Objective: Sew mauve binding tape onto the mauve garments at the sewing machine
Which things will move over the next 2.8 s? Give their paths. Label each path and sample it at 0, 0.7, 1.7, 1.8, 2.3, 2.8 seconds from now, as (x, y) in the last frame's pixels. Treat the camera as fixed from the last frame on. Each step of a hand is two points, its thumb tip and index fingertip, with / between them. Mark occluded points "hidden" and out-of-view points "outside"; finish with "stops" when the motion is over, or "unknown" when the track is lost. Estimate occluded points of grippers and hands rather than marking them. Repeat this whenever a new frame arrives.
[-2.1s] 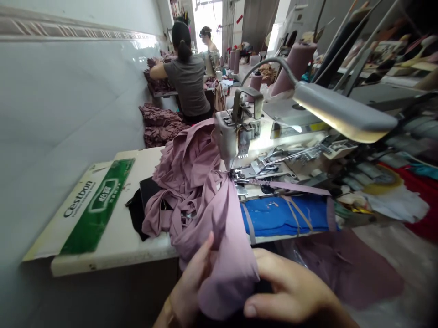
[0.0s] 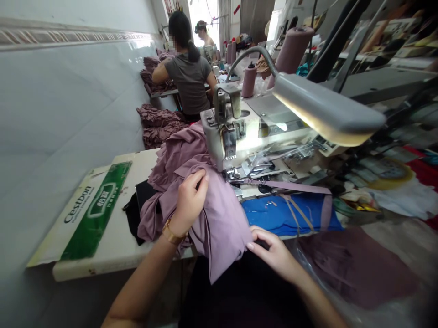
mauve garment: (219, 219) (211, 197) (201, 194) (200, 194) (219, 214) (213, 201)
left hand: (207, 178)/(209, 173) (204, 148)/(208, 126) (190, 149)/(190, 156) (189, 151)/(189, 159) (190, 189)/(192, 192) (192, 171)/(197, 161)
right hand: (247, 242)/(252, 250) (235, 213)/(236, 215) (199, 234)/(193, 229) (202, 237)/(196, 232) (250, 234)/(253, 238) (234, 209)/(239, 199)

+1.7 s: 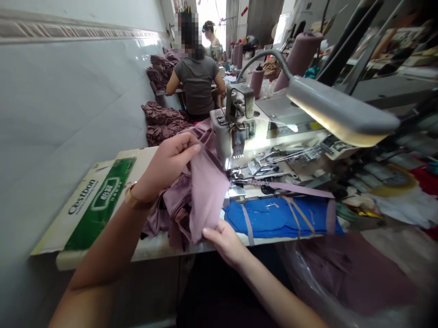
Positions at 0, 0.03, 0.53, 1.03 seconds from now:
mauve garment: (207, 191) (206, 191) (223, 212) (217, 199)
left hand: (199, 146)/(198, 154) (198, 148)/(197, 156) (196, 186)/(197, 189) (198, 169)/(204, 159)
right hand: (203, 230)/(196, 225) (206, 233)/(199, 229) (252, 233)/(254, 238) (237, 208)/(243, 199)

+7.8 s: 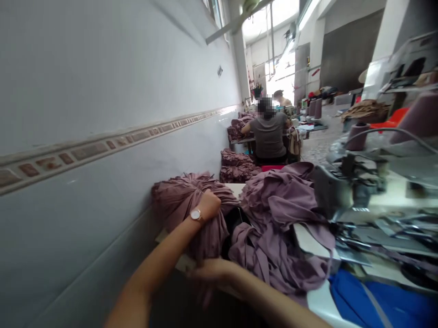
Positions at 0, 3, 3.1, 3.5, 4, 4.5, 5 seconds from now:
bundle of dusty mauve fabric pieces: (194, 211) (185, 199) (187, 208) (188, 221) (190, 215) stops
left hand: (217, 205)/(215, 207) (184, 167)/(175, 171) (188, 179)/(180, 180) (193, 193)/(184, 186) (191, 200)/(180, 194) (176, 200)/(170, 192) (176, 183)/(177, 187)

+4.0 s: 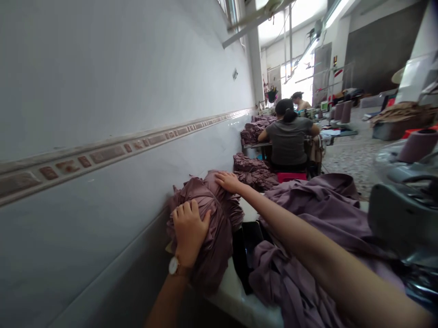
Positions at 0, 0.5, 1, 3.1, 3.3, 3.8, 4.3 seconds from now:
left hand: (208, 212)/(196, 204) (193, 211)/(186, 202) (191, 190)/(192, 195) unknown
right hand: (215, 181)/(214, 176) (197, 200)/(190, 199) (207, 216)/(198, 217) (200, 200)/(199, 195) (200, 199)/(201, 193) (207, 189)/(207, 185) (197, 187)/(198, 181)

